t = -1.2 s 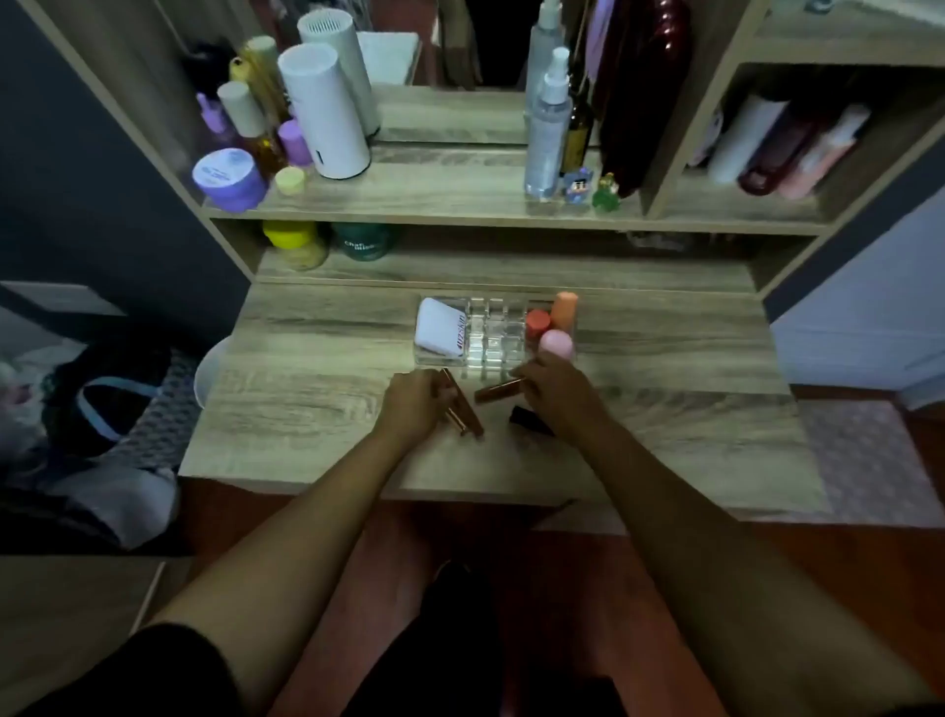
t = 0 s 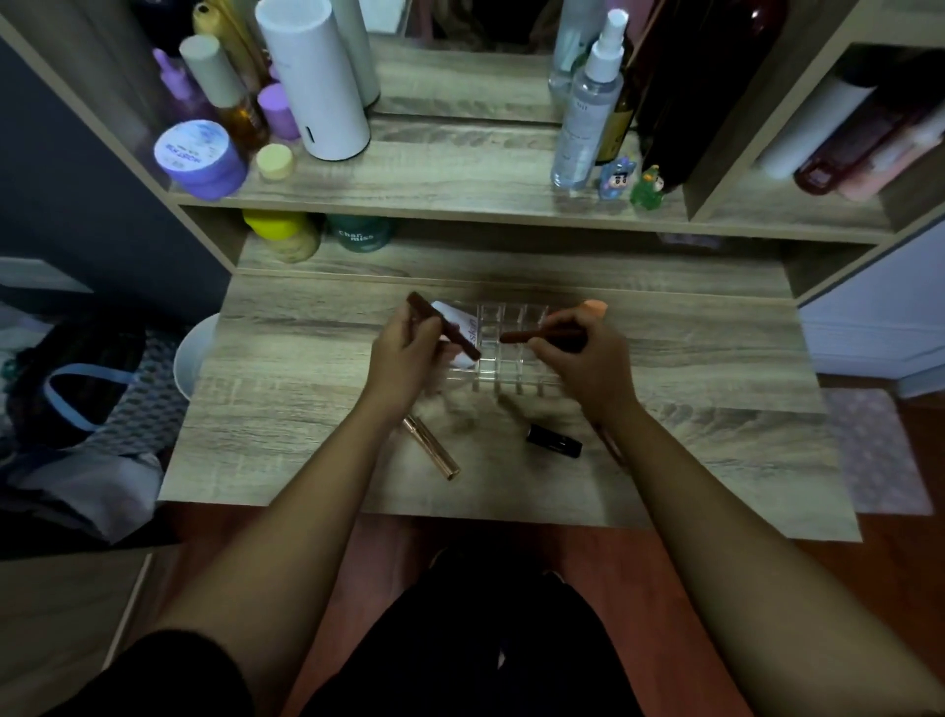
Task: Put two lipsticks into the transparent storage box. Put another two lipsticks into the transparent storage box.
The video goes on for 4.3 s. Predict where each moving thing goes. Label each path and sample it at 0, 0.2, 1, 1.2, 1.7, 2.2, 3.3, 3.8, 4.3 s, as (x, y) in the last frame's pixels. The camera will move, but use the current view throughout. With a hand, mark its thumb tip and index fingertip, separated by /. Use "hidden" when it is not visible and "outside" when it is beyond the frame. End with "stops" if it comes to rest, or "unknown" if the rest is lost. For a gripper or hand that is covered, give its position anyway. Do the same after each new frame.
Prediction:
slim brown lipstick: (444, 327) (460, 285) (498, 298) stops
slim brown lipstick: (537, 336) (543, 292) (516, 300) stops
gold lipstick with silver cap: (431, 446) (431, 446) (431, 446) (431, 446) (431, 446) (449, 433) (481, 302) (489, 319) (491, 323)
reddish-brown lipstick: (608, 442) (608, 442) hidden hidden hidden (604, 413) (557, 296) (541, 302) (539, 304)
left hand: (434, 321)/(443, 318) (462, 289)/(458, 275) (491, 307)/(493, 293) (491, 308)/(493, 295) (457, 334)/(456, 310) (452, 408)/(408, 404) (494, 311)/(482, 289) (495, 326)/(491, 307) (500, 336)/(493, 315)
right hand: (535, 342)/(544, 324) (538, 294)/(548, 276) (519, 313)/(517, 287) (523, 317)/(521, 290) (543, 342)/(552, 319) (586, 417)/(598, 410) (549, 308)/(553, 287) (538, 316)/(540, 296) (539, 326)/(545, 296)

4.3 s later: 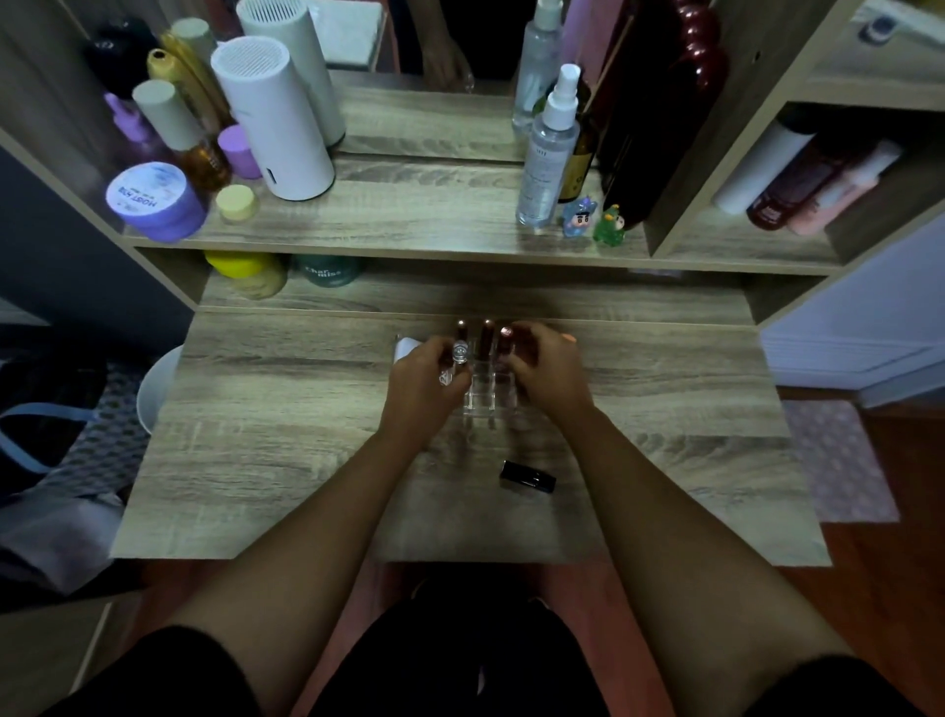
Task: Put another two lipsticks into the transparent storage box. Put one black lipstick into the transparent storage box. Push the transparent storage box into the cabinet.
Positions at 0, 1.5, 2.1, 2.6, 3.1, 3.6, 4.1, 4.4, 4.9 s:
slim brown lipstick: (461, 330) (461, 330) (461, 330) (461, 330) (461, 330) (461, 330) (465, 322) (487, 314) (567, 306)
slim brown lipstick: (486, 339) (486, 339) (486, 339) (486, 339) (486, 339) (486, 339) (490, 329) (511, 323) (588, 314)
gold lipstick with silver cap: (459, 358) (459, 367) (459, 367) (459, 367) (459, 367) (459, 367) (464, 358) (484, 352) (567, 335)
reddish-brown lipstick: (505, 340) (506, 340) (506, 340) (506, 340) (506, 340) (506, 340) (513, 336) (530, 332) (620, 317)
black lipstick: (527, 476) (495, 370) (484, 368) (485, 369) (484, 369) (484, 369) (488, 363) (508, 356) (587, 345)
transparent storage box: (484, 380) (484, 380) (484, 380) (484, 380) (484, 380) (484, 380) (486, 374) (504, 368) (572, 358)
left hand: (468, 372)/(460, 351) (387, 412)/(360, 379) (386, 411)/(360, 378) (386, 413)/(361, 381) (374, 411)/(358, 378) (393, 384)/(388, 360) (408, 380)/(410, 357) (433, 371)/(437, 346) (518, 360)/(522, 343)
right hand: (508, 360)/(513, 330) (478, 377)/(493, 358) (490, 382)/(490, 358) (476, 372)/(491, 354) (488, 399)/(508, 381) (527, 412)/(559, 386) (536, 403)/(562, 379) (558, 395)/(584, 368) (631, 381)/(656, 353)

